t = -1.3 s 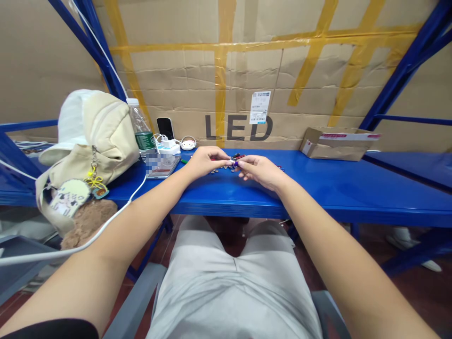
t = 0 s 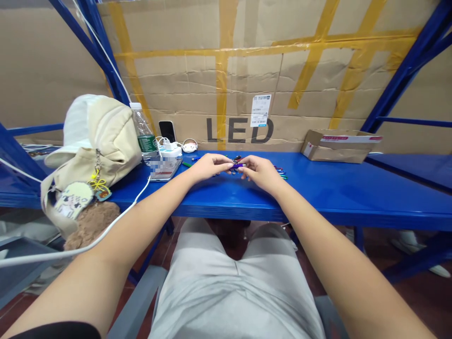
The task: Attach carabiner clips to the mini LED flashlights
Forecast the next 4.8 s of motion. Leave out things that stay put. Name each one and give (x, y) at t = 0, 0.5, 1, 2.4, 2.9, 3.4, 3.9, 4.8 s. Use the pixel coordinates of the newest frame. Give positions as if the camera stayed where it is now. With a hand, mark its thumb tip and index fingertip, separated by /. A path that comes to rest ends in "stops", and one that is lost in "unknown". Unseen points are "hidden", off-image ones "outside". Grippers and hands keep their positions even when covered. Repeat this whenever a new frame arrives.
purple mini LED flashlight: (238, 166) (236, 170) (236, 170) (232, 172) (232, 173) (232, 173) (235, 170) (238, 167)
left hand: (234, 166)/(235, 165) (234, 172)/(233, 170) (233, 173)/(236, 171) (231, 177)/(232, 171) (232, 178)/(232, 173) (232, 178)/(230, 174) (231, 172)/(229, 170) (236, 171)/(234, 173)
right hand: (238, 169)/(238, 167) (238, 174)/(237, 170) (236, 174)/(233, 170) (234, 175)/(232, 178) (234, 174)/(236, 180) (236, 174)/(231, 175) (242, 163)/(245, 179) (239, 157)/(246, 175)

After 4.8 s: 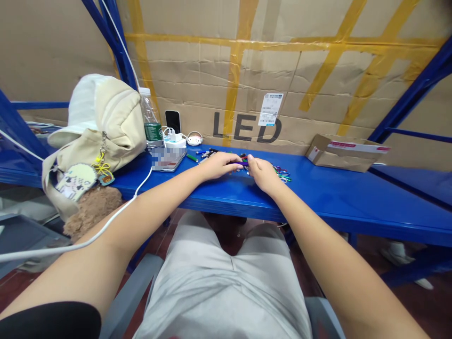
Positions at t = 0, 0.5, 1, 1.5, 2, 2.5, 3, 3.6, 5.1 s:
purple mini LED flashlight: (244, 164) (241, 165) (242, 166) (248, 172) (246, 170) (245, 167) (243, 164) (248, 165) (250, 173)
left hand: (243, 168)/(240, 169) (245, 171)/(241, 173) (242, 169)/(236, 179) (235, 172)/(238, 170) (235, 172)/(239, 165) (239, 170)/(245, 167) (245, 169)/(247, 164) (246, 167)/(250, 163) (246, 178)/(246, 176)
right hand: (248, 153)/(252, 172) (242, 160)/(240, 172) (243, 164)/(245, 172) (249, 177)/(243, 174) (239, 167)/(237, 165) (240, 170)/(239, 157) (246, 167)/(243, 155) (252, 166)/(246, 156) (253, 174)/(256, 171)

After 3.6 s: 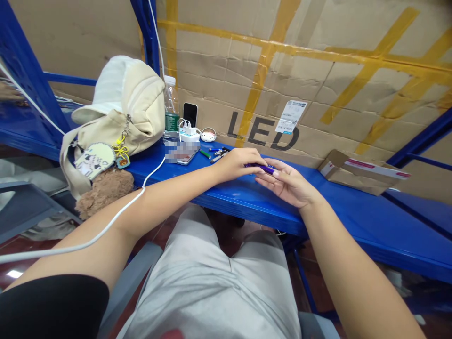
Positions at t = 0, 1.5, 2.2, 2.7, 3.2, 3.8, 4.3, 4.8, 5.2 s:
purple mini LED flashlight: (266, 169) (266, 178) (265, 179) (269, 168) (263, 171) (251, 170) (256, 168) (252, 169) (252, 172)
left hand: (264, 171)/(268, 168) (261, 182)/(259, 180) (258, 185)/(262, 183) (271, 173)/(273, 166) (267, 177)/(272, 172) (253, 175)/(257, 172) (252, 170)/(260, 172) (248, 171)/(256, 170) (248, 174)/(255, 171)
right hand: (271, 171)/(265, 160) (270, 179)/(273, 177) (271, 180)/(274, 177) (282, 172)/(285, 174) (275, 175)/(279, 176) (263, 173)/(260, 172) (262, 174)/(259, 169) stops

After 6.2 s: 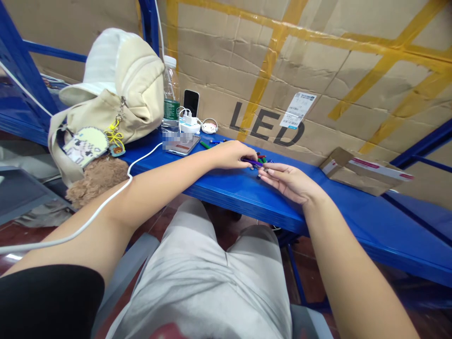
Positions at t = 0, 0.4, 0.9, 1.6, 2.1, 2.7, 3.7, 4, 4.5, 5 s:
right hand: (267, 172)/(265, 164) (265, 162)/(268, 162) (261, 160)/(263, 162) (262, 159)/(262, 160) (271, 158)/(277, 159) (266, 164)/(267, 161) (267, 163)/(268, 158) (268, 164)/(267, 157) (269, 165)/(266, 162) unknown

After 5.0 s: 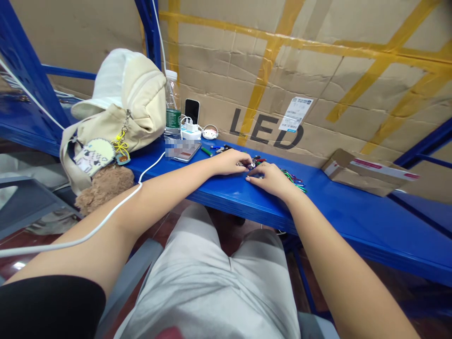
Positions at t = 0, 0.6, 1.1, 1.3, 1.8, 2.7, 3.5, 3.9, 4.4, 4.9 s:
small silver button battery: (270, 192) (270, 192) (270, 192) (270, 192) (270, 192) (270, 192) (270, 192) (251, 194) (244, 195) (258, 173)

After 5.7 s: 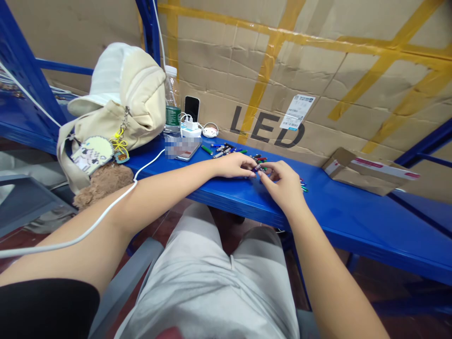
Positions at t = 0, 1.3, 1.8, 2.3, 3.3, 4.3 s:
purple mini LED flashlight: (256, 169) (256, 160) (255, 157) (255, 157) (245, 171) (244, 172)
left hand: (255, 177)/(258, 172) (259, 164)/(262, 168) (260, 161)/(263, 164) (259, 159)/(262, 162) (240, 173)/(248, 175) (237, 167)/(246, 171)
right hand: (261, 172)/(258, 167) (260, 161)/(260, 158) (259, 156)/(258, 153) (246, 169)/(257, 151) (253, 177)/(250, 175) (251, 177)/(248, 174)

